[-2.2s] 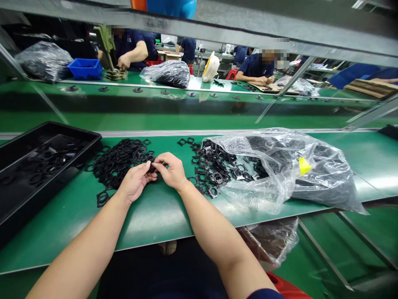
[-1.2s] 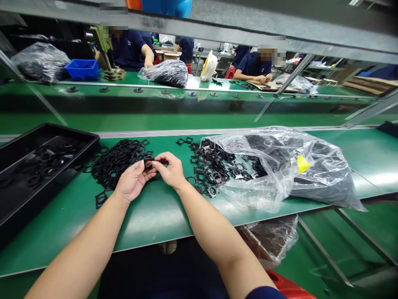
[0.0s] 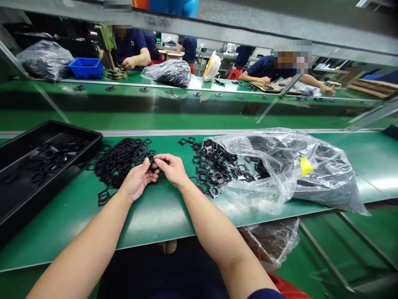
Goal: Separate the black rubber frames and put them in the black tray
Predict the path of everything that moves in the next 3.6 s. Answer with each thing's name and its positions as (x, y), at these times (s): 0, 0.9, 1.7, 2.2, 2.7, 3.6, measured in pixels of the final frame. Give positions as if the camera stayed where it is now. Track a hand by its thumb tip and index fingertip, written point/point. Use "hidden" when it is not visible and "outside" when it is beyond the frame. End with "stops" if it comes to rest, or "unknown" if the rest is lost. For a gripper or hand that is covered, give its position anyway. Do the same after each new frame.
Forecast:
black rubber frame: (152, 164) (151, 164) (153, 167) (134, 163) (53, 151) hidden
left hand: (151, 161)/(157, 166) (145, 158)/(146, 161) (152, 166)/(150, 163) (135, 157)/(131, 154) (82, 152)/(61, 147) unknown
right hand: (154, 160)/(153, 158) (155, 160)/(155, 160) (156, 163)/(157, 163) (158, 165)/(161, 158) (160, 162)/(159, 163) (163, 159)/(161, 159)

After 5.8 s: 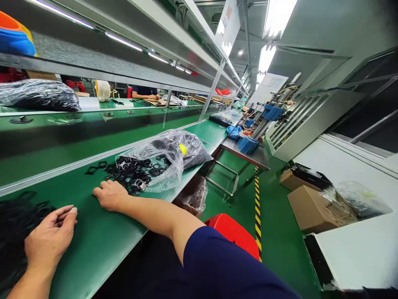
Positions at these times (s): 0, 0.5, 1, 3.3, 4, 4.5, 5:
black rubber frame: hidden (76, 184) (69, 198) (63, 211) (68, 209) stops
left hand: (76, 210)/(74, 206) (72, 204)/(73, 203) (82, 206)/(75, 201) (51, 208)/(55, 204) (75, 208)/(62, 205) (76, 207)/(62, 199) (75, 207)/(62, 199)
right hand: (97, 195)/(96, 195) (78, 183)/(74, 182) (74, 194)/(69, 194) (69, 204)/(71, 200) (71, 203)/(74, 200) (73, 203)/(74, 199) (72, 202)/(74, 196)

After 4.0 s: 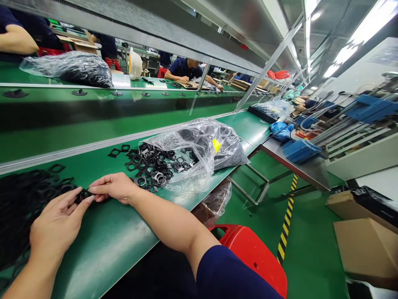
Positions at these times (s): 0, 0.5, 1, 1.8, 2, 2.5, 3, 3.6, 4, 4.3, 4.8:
left hand: (91, 196)/(81, 189) (92, 196)/(80, 184) (91, 197)/(80, 184) (91, 197)/(82, 185) (89, 196)/(76, 184) (84, 195)/(82, 195) (78, 194)/(79, 196) (76, 194)/(73, 190) (75, 193)/(71, 189) (79, 194)/(75, 189) (77, 193)/(85, 193)
right hand: (87, 191)/(90, 188) (89, 191)/(91, 186) (87, 192)/(92, 183) (86, 191)/(89, 184) (85, 193)/(89, 187) (83, 194)/(86, 188) (82, 195)/(85, 188) (83, 193)/(87, 187) (84, 193)/(86, 186) (83, 195)/(82, 187) (84, 192)/(84, 189)

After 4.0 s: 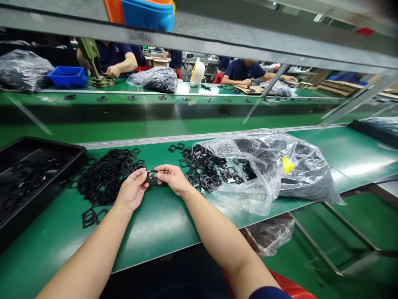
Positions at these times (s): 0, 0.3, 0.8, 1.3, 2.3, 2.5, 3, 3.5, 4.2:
left hand: (149, 173)/(145, 169) (151, 175)/(148, 170) (150, 173)/(153, 175) (152, 176)/(153, 176) (152, 176)/(153, 172) (152, 178)/(154, 173) (153, 176)/(154, 176) (152, 174)/(149, 170) (152, 176)/(152, 171)

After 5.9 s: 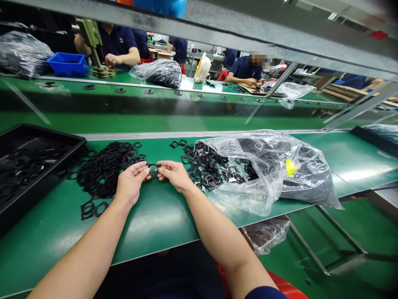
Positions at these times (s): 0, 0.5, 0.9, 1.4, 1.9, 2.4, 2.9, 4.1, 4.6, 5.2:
black rubber frame: (154, 169) (155, 174) (131, 167) (51, 156) hidden hidden hidden hidden hidden hidden
black rubber frame: hidden hidden hidden hidden (162, 170) (142, 172) (157, 167) (152, 172) stops
left hand: (151, 169)/(147, 163) (155, 173)/(148, 166) (137, 165)/(128, 158) (69, 155)/(49, 147) (158, 175)/(155, 165) (137, 163)/(136, 158) (150, 172)/(142, 162) (154, 177)/(150, 166) stops
right hand: (156, 169)/(157, 164) (156, 174)/(159, 173) (163, 162)/(162, 161) (177, 164)/(177, 160) (164, 165)/(160, 166) (145, 181)/(140, 173) (158, 165)/(159, 161) (156, 170)/(158, 167) (156, 170)/(156, 164) (156, 171)/(157, 163)

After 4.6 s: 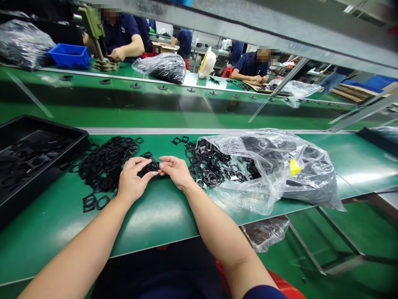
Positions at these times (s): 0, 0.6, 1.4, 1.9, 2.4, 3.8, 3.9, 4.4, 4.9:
left hand: (156, 171)/(152, 161) (156, 171)/(155, 161) (150, 163)/(150, 164) stops

